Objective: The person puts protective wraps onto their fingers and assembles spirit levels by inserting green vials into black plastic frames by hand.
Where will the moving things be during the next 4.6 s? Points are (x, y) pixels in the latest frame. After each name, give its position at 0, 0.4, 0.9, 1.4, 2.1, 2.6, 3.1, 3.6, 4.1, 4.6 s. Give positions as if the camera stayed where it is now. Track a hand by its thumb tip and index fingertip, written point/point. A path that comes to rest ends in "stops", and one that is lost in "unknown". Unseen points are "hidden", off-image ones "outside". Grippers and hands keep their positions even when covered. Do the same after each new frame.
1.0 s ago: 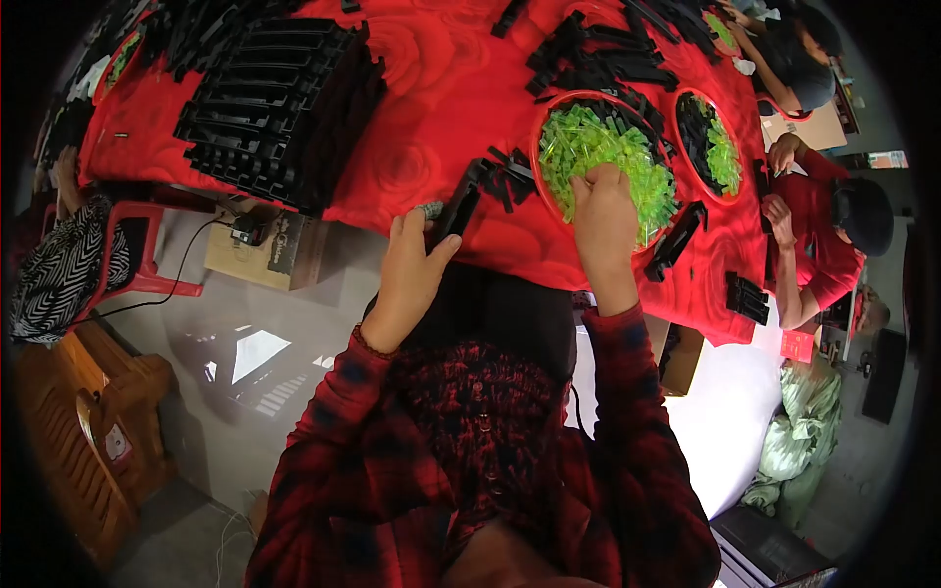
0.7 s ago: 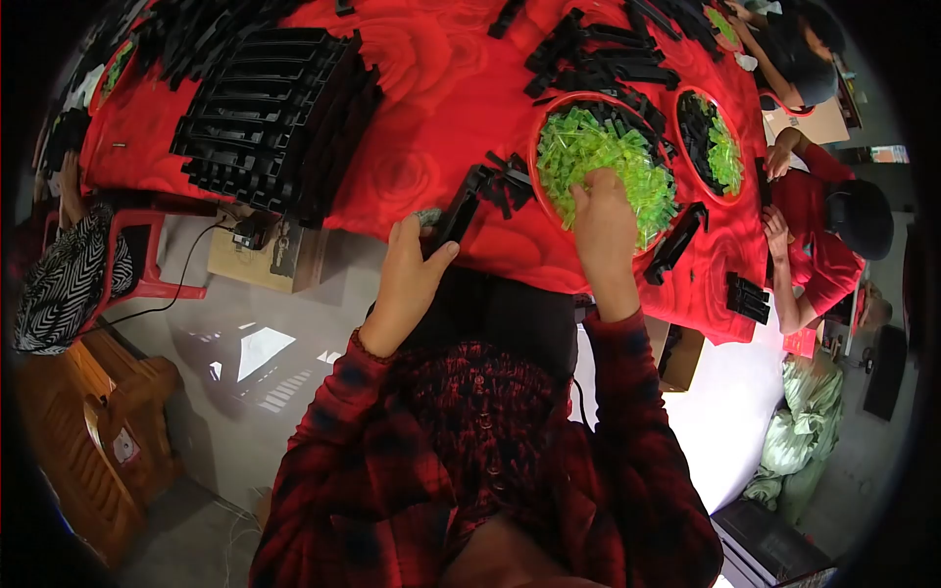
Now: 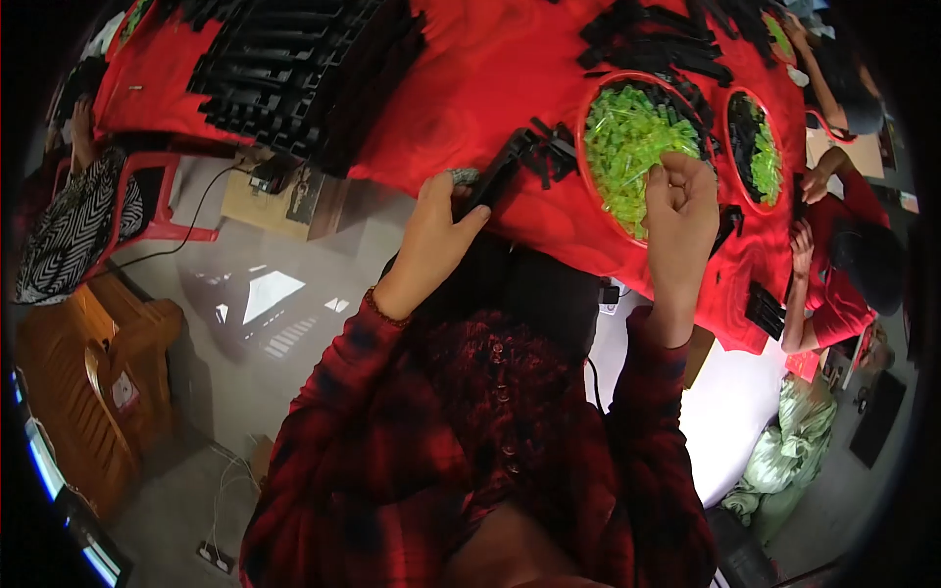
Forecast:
black plastic spirit level frame: (488, 182) (486, 183) (483, 184) (479, 187) (482, 190) (481, 188) (498, 210) (521, 256) (482, 203) (482, 214)
small green vial: (660, 166) (511, 168) (495, 171) (490, 171) (488, 171) (492, 170) (497, 188) (514, 217) (565, 195) (522, 209)
right hand: (650, 169)/(659, 157) (520, 168)/(516, 154) (502, 172)/(501, 159) (496, 174)/(495, 161) (492, 171)/(490, 156) (497, 166)/(498, 155) (513, 183)/(511, 175) (530, 189)/(519, 189) (579, 181)/(569, 179) (530, 206)/(533, 196)

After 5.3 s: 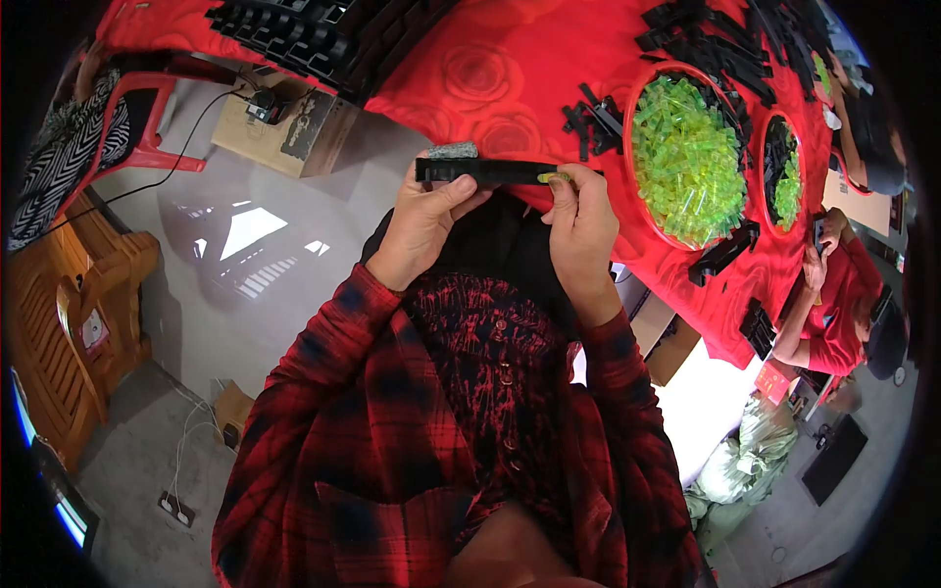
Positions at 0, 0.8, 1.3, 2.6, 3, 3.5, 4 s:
small green vial: (550, 178) (542, 177) (547, 175) (515, 174) (505, 177) (516, 169) (733, 211)
right hand: (549, 183)/(563, 170) (539, 181)/(549, 169) (549, 180)/(562, 167) (515, 183)/(522, 168) (504, 186)/(510, 172) (526, 175)/(527, 161) (743, 219)/(742, 206)

